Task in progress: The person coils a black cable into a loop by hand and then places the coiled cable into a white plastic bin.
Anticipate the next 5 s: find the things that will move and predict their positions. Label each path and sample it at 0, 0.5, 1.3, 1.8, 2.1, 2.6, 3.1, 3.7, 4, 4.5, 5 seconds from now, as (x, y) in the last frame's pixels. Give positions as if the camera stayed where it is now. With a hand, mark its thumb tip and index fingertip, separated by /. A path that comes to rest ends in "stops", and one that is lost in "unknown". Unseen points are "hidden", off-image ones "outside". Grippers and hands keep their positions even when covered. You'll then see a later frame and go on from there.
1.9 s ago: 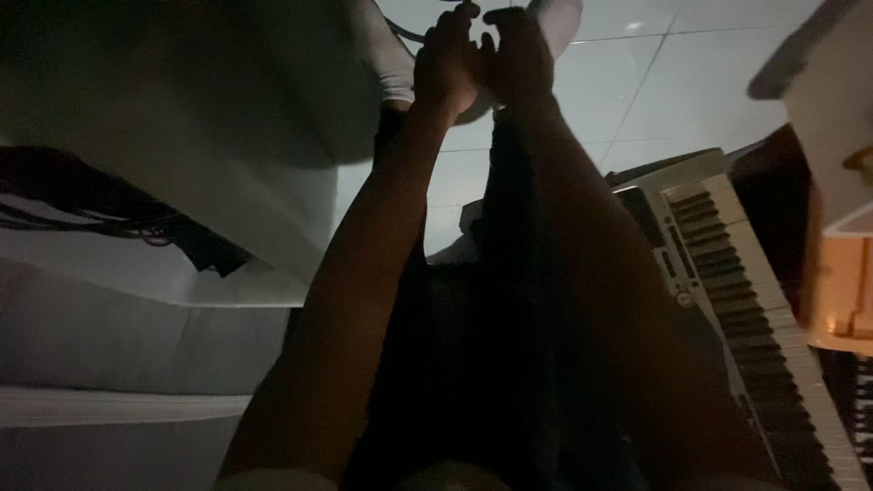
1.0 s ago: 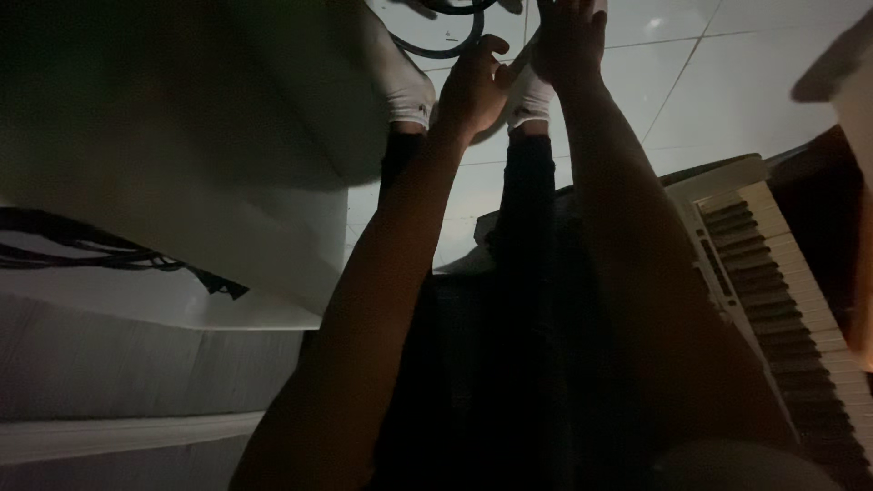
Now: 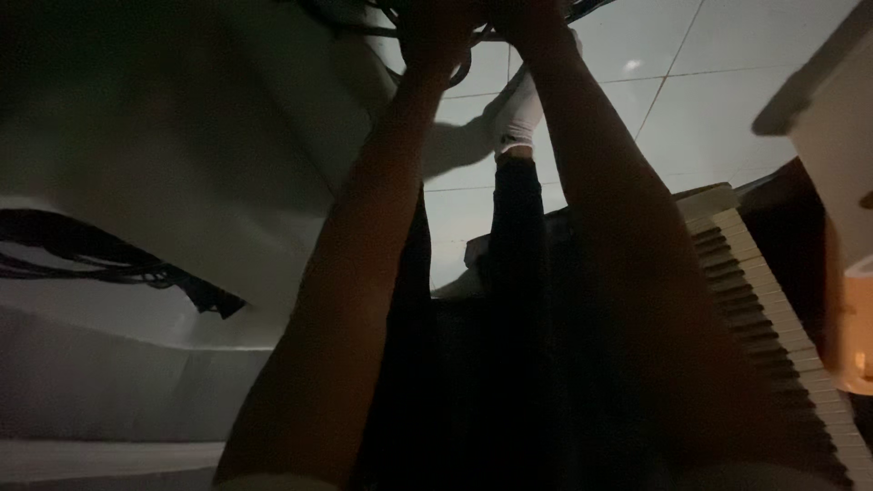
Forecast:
black audio cable: hidden hidden (504, 40) (515, 3) (478, 59) (504, 132) outside outside hidden hidden hidden
left hand: (465, 9)/outside outside outside (523, 49)/(513, 15) (544, 100)/(521, 64) (494, 139)/(467, 105) (512, 386)/(541, 302) outside unknown

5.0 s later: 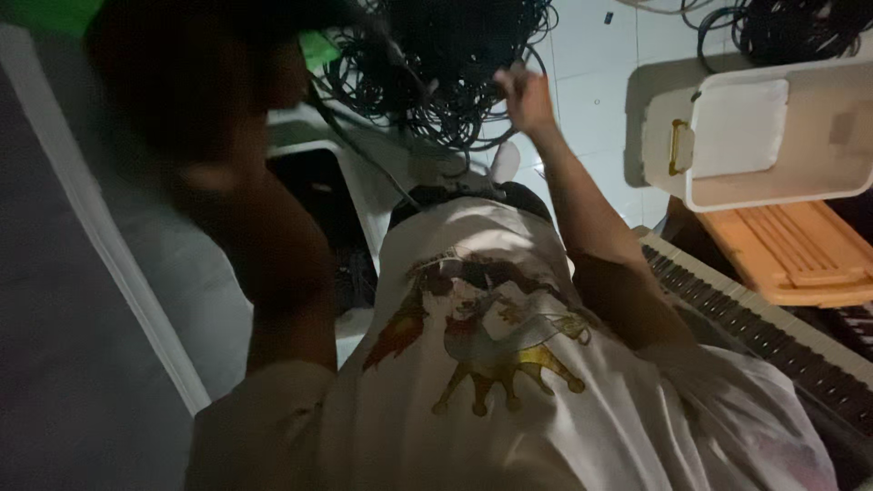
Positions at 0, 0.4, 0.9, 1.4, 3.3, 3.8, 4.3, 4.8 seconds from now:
black audio cable: (389, 61) (485, 87) (517, 105) (545, 120) (513, 74) (538, 90) (519, 139) (489, 130)
left hand: (328, 102)/(334, 88) (470, 111)/(466, 72) (503, 97)/(503, 117) (466, 148)/(465, 131) (497, 115)/(540, 103) (489, 102)/(482, 54) (518, 142)/(518, 144) (460, 78)/(493, 84)
right hand: (502, 76)/(503, 86) (549, 64)/(527, 63) unknown

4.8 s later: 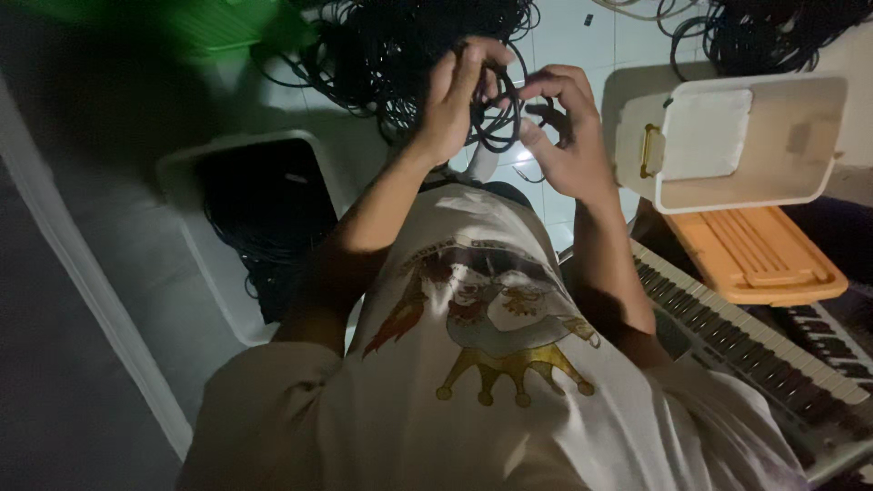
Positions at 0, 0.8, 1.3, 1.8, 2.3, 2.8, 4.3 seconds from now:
black audio cable: (498, 109) (505, 78) (517, 97) (497, 93) (501, 86) (499, 110) (490, 78)
left hand: (473, 51)/(505, 62) (494, 79)/(499, 51) (505, 101)/(529, 61) (468, 64)/(483, 46) (495, 78)/(493, 18) (504, 107)/(499, 67) (450, 77)/(449, 53)
right hand: (521, 123)/(526, 95) (499, 111)/(500, 105) (545, 88)/(544, 86) (527, 107)/(535, 96) (504, 108)/(512, 95) (511, 106)/(525, 97) (540, 83)/(586, 97)

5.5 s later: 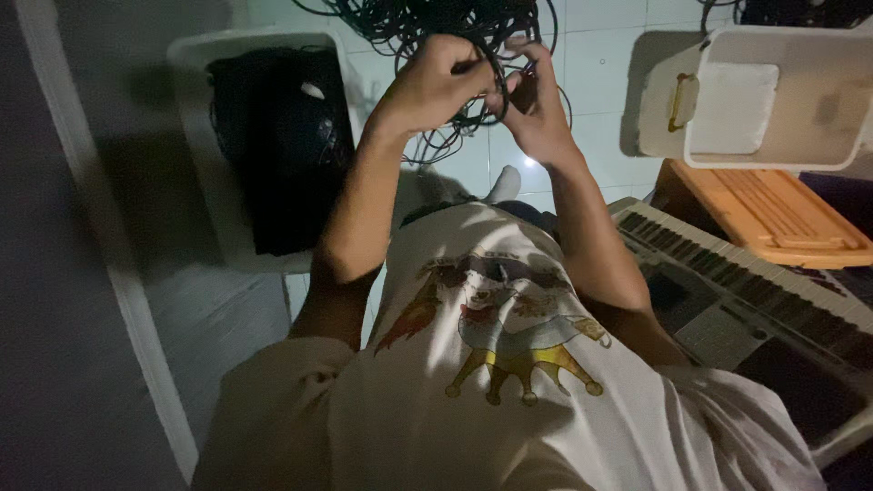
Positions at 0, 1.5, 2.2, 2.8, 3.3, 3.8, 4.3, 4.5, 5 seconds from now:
black audio cable: (498, 82) (561, 66) (531, 88) (476, 87) (450, 59) (455, 64) (470, 103) (475, 105) (509, 122)
left hand: (492, 67)/(485, 81) (180, 19)/outside (520, 120)/(495, 18) (474, 49)/outside outside (489, 50)/outside (468, 22)/(491, 31) (459, 38)/(481, 56) (519, 161)/(515, 162)
right hand: (492, 100)/(502, 72) (587, 79)/outside (563, 47)/(558, 30) (566, 83)/(570, 31) (452, 115)/(456, 58) (478, 101)/(469, 94) (489, 114)/(480, 107) (498, 118)/(500, 120) (500, 101)/(493, 95)

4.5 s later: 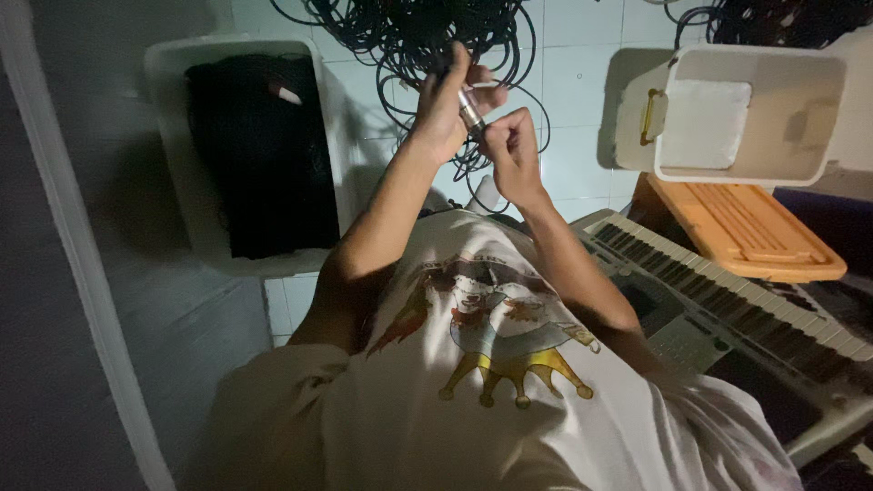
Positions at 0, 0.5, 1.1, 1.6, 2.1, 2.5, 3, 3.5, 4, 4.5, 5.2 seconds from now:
black audio cable: (471, 116) (504, 134) (494, 143) (470, 110) (464, 125) (496, 136) (487, 99) (486, 150) (473, 115) (466, 118) (493, 132)
left hand: (457, 51)/(478, 68) (514, 173)/(510, 173) (490, 157)/(475, 178) (466, 105)/(474, 118) (419, 56)/(473, 53) (510, 162)/(511, 181) (475, 58)/(493, 41) (451, 119)/(461, 157) (486, 100)/(495, 106) (431, 52)/(450, 77) (504, 177)/(497, 171)
right hand: (493, 130)/(495, 131) (495, 113)/(489, 107) (505, 159)/(502, 136) (484, 108)/(494, 93) (474, 162)/(472, 171) (499, 142)/(505, 118) (491, 120)/(499, 103) (500, 146)/(519, 138) (494, 117)/(500, 89) (503, 148)/(496, 142) (503, 118)/(509, 112)

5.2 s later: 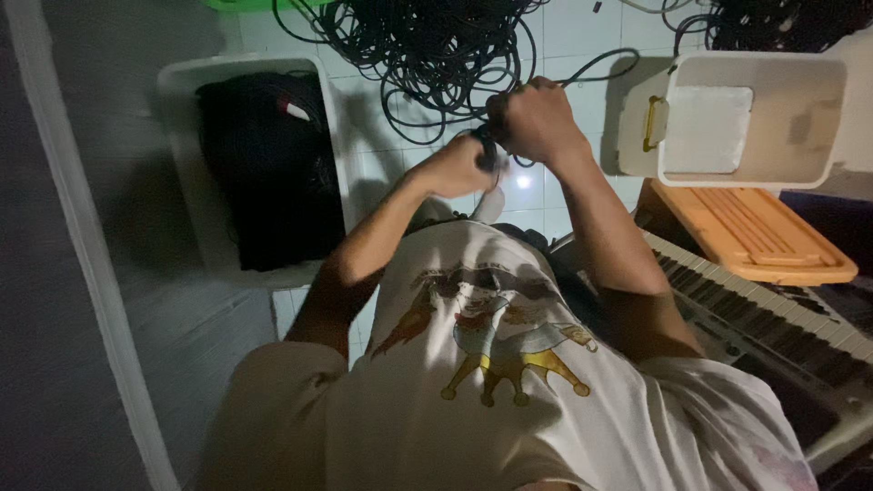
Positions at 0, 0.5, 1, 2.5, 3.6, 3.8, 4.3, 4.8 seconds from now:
black audio cable: (487, 140) (467, 109) (457, 123) (451, 114) (437, 147) (468, 189) (438, 123) (431, 136)
left hand: (498, 184)/(491, 178) (510, 131)/(484, 78) (485, 132)/(480, 98) (484, 112)/(481, 96) (370, 156)/(377, 147) (434, 227)/(451, 223) (469, 130)/(473, 123) (399, 102)/(417, 86)
right hand: (497, 127)/(502, 121) (516, 117)/(506, 102) (475, 170)/(469, 136) (500, 155)/(493, 100) (487, 160)/(485, 143) (502, 128)/(502, 123) (475, 116)/(473, 103) (464, 176)/(464, 178)

